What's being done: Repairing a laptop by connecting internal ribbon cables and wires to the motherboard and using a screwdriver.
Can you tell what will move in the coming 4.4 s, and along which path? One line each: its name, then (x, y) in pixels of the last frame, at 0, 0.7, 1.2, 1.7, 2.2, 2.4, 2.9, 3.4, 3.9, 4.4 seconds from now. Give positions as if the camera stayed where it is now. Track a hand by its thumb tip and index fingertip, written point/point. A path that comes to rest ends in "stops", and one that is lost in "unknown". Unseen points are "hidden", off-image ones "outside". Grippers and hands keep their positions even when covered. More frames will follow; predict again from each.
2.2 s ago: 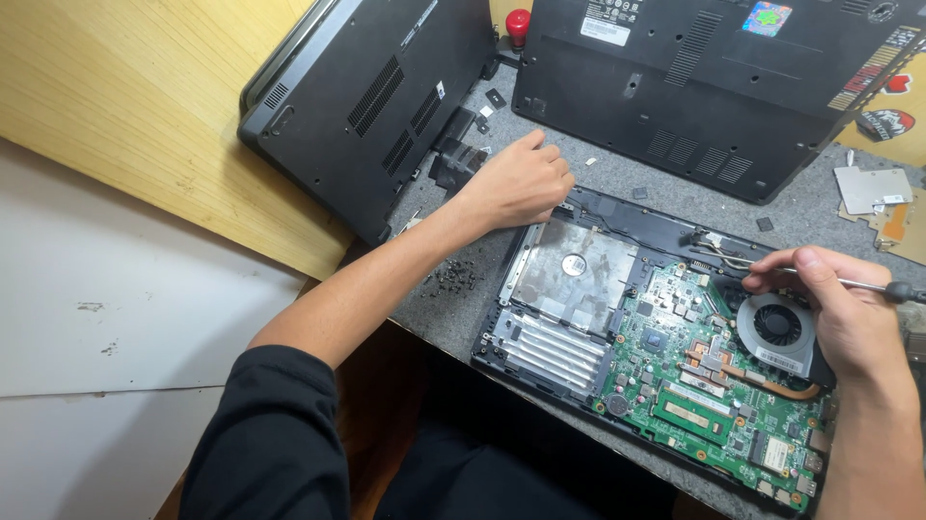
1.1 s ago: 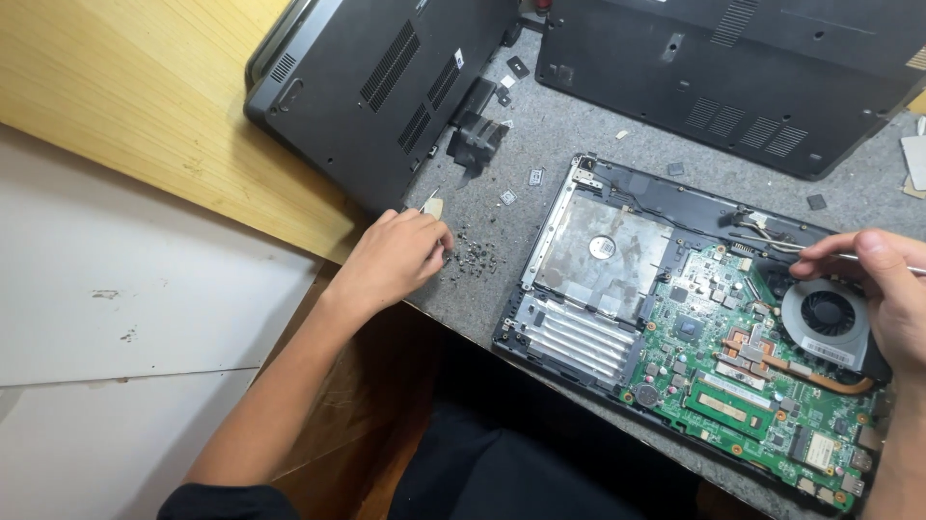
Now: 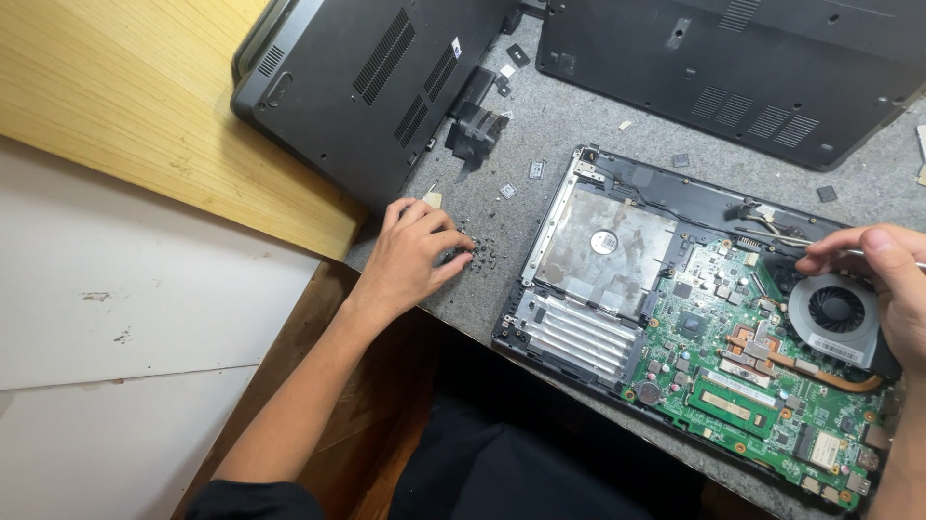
long black-handled screwdriver: (917, 264) (918, 262) (915, 264) (912, 264) (913, 264) (922, 265) outside outside outside outside
left hand: (470, 258)/(466, 249) (469, 239)/(458, 245) (488, 257)/(481, 256) (487, 248)/(494, 255) (491, 254)/(496, 258) (499, 237)/(504, 241) (584, 156)/(579, 159) (578, 173)/(576, 169) (577, 161)/(574, 162) (569, 152)/(570, 159)

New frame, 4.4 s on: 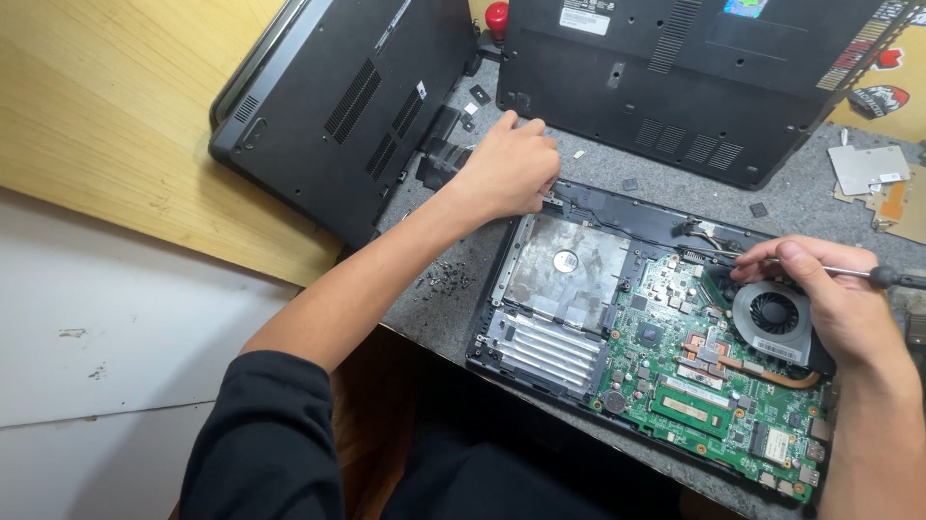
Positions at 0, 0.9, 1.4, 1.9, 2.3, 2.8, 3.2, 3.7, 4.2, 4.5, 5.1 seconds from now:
long black-handled screwdriver: (851, 272) outside outside (862, 176) (866, 182) (870, 189) stops
black laptop bottom cover with stickers: (666, 46) (666, 46) (689, 26) (696, 14) (716, 10) (681, 10) (674, 25) stops
left hand: (529, 182)/(531, 188) (466, 217)/(441, 200) (543, 20)/(530, 3) (503, 2)/(511, 13) (461, 9)/(479, 26) (499, 0)/(511, 19) (513, 49)/(473, 4) (685, 247)/(719, 218) (675, 279)/(688, 269) (676, 278)/(689, 268) (675, 284)/(691, 281)
right hand: (778, 246)/(745, 264) outside/(866, 228) outside (892, 209)/(890, 215) outside/(904, 163) (788, 154)/(792, 145) (797, 182)/(802, 158) (758, 265)/(757, 254) (729, 277)/(725, 268) (726, 278)/(723, 270) (717, 274)/(718, 274)

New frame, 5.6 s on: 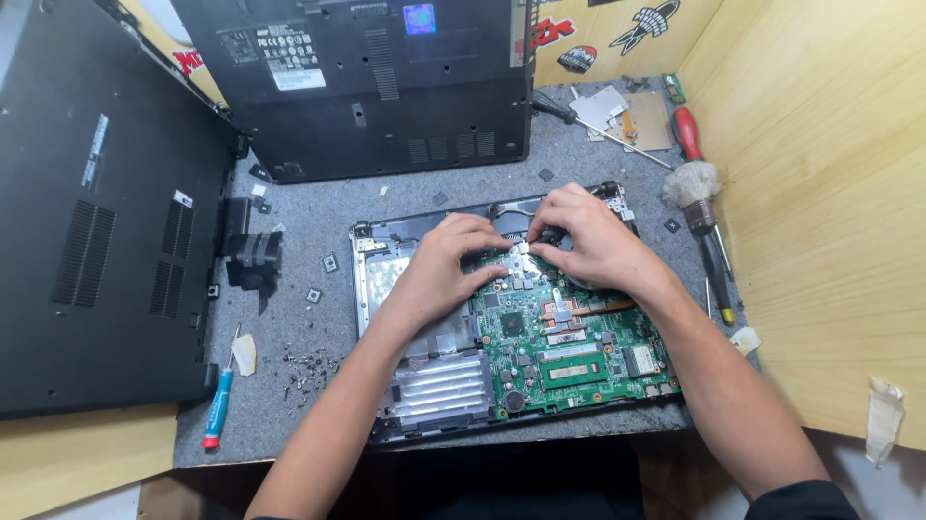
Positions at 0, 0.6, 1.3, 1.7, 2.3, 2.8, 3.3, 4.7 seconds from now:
thin laptop cable with connector: (518, 215) (524, 213) (527, 231) (525, 232) (533, 229) (523, 238) (525, 242) (529, 243)
left hand: (508, 271)/(510, 246) (503, 265)/(506, 234) (488, 253)/(504, 218) (496, 252)/(507, 218) (525, 244)/(537, 217) (516, 243)/(512, 237) (516, 248)/(513, 243) (508, 242)/(516, 237)
right hand: (536, 249)/(536, 243) (538, 235)/(530, 206) (543, 236)/(536, 228) (538, 246)/(532, 228) (537, 235)/(530, 246) (527, 250)/(511, 223) (533, 247)/(527, 241) (540, 264)/(540, 263)

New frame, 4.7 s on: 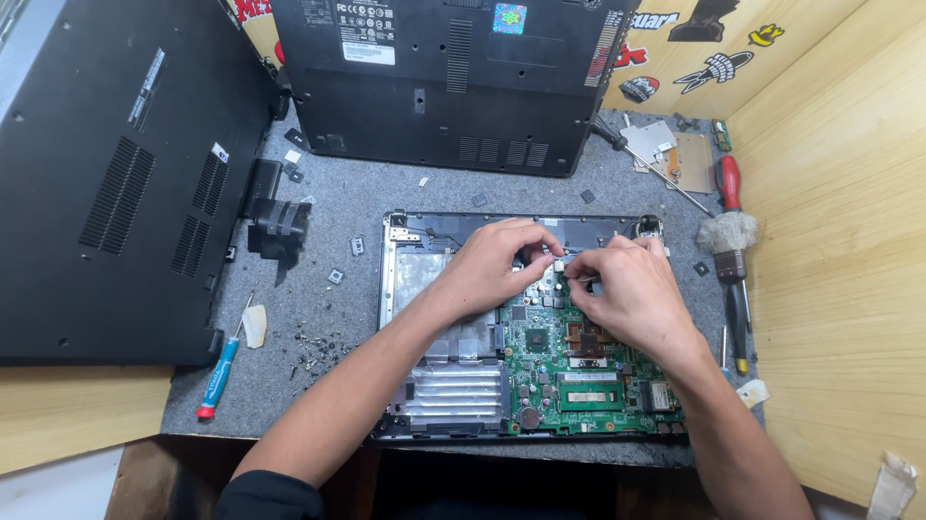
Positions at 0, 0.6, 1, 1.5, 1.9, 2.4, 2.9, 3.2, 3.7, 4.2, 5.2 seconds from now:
thin laptop cable with connector: (564, 261) (564, 256) (567, 258) (566, 260) (562, 259) (558, 260) (565, 261) (564, 260) (559, 262) (580, 285) (572, 286)
left hand: (552, 259)/(560, 255) (549, 259)/(559, 253) (546, 260)/(559, 254) (541, 262)/(556, 256) (542, 263)/(557, 255) (540, 265)/(556, 258) (538, 265)/(555, 259) (538, 265)/(556, 259) (540, 269)/(559, 261) (555, 298)/(564, 288) (559, 292)/(560, 283)
right hand: (572, 285)/(572, 283) (577, 283)/(574, 292) (576, 281)/(571, 285) (582, 274)/(577, 280) (587, 274)/(583, 290) (574, 282)/(568, 288) (579, 285)/(575, 281) (571, 285)/(565, 280) (575, 289)/(572, 287) (593, 298)/(590, 288) (580, 293)/(575, 287)

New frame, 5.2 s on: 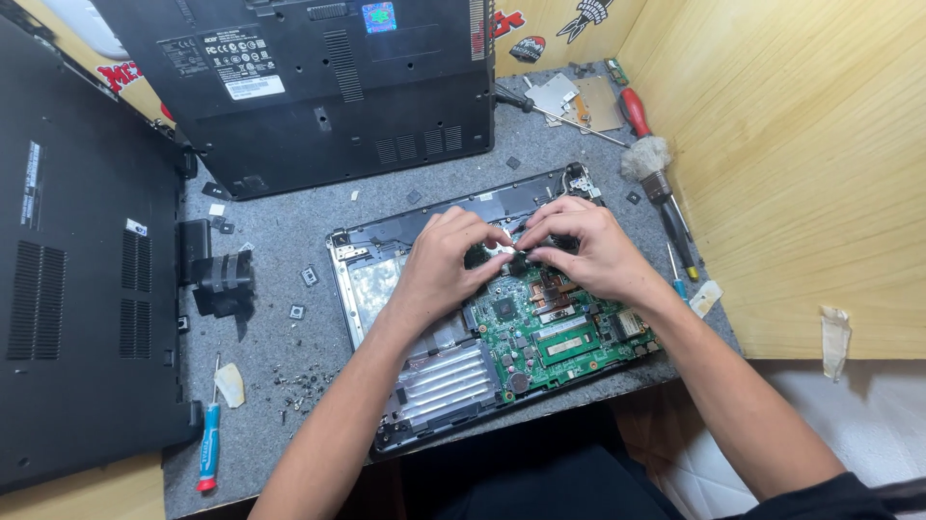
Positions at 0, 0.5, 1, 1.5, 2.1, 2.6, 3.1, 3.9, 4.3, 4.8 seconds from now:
thin laptop cable with connector: (519, 248) (524, 255) (520, 250) (522, 251) (511, 243) (513, 229) (511, 231) stops
left hand: (509, 258)/(507, 250) (518, 260)/(515, 255) (508, 256)/(505, 250) (516, 261)/(515, 250) (509, 251)/(507, 250) (494, 242)/(499, 232) (486, 243)/(498, 232) (484, 245)/(497, 235) stops
right hand: (529, 253)/(522, 249) (527, 262)/(529, 260) (531, 258)/(534, 268) (532, 258)/(529, 258) (519, 244)/(513, 239) (532, 241)/(525, 233) (522, 243)/(525, 244) (525, 242)/(525, 243) (525, 244)/(528, 250) (524, 252)/(524, 251)

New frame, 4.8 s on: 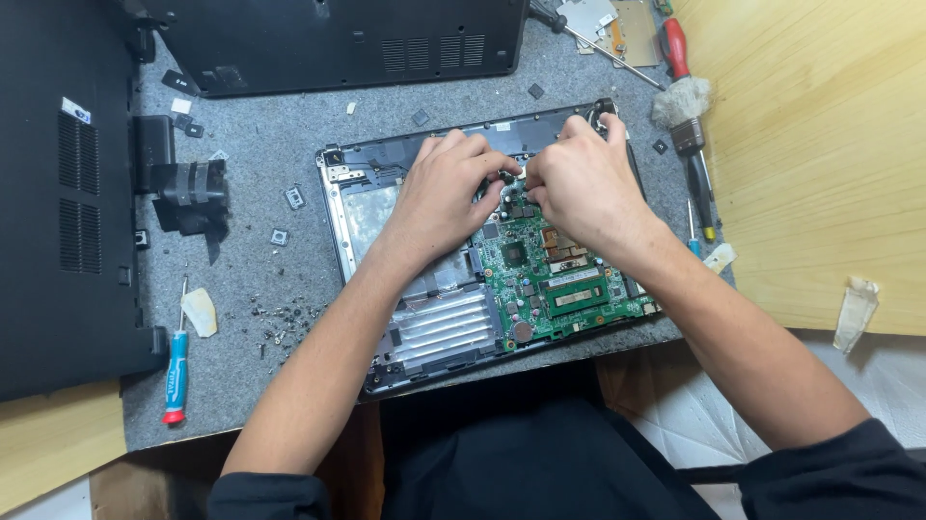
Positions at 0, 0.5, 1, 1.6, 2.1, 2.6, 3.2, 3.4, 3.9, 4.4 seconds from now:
thin laptop cable with connector: (524, 172) (525, 170) (531, 176) (529, 174) (554, 172) (533, 160) (525, 161) stops
left hand: (499, 186)/(512, 176) (496, 188)/(513, 174) (508, 193)/(509, 190) (511, 189)/(516, 174) (523, 193)/(533, 170) (514, 171)/(515, 162) (500, 177)/(514, 164) stops
right hand: (538, 193)/(539, 192) (534, 192)/(541, 183) (547, 192)/(544, 187) (540, 190)/(536, 177) (568, 185)/(559, 160) (546, 171)/(539, 166) (538, 167)/(531, 164) (539, 173)/(534, 165) (539, 175)/(536, 172) (543, 179)/(536, 176)

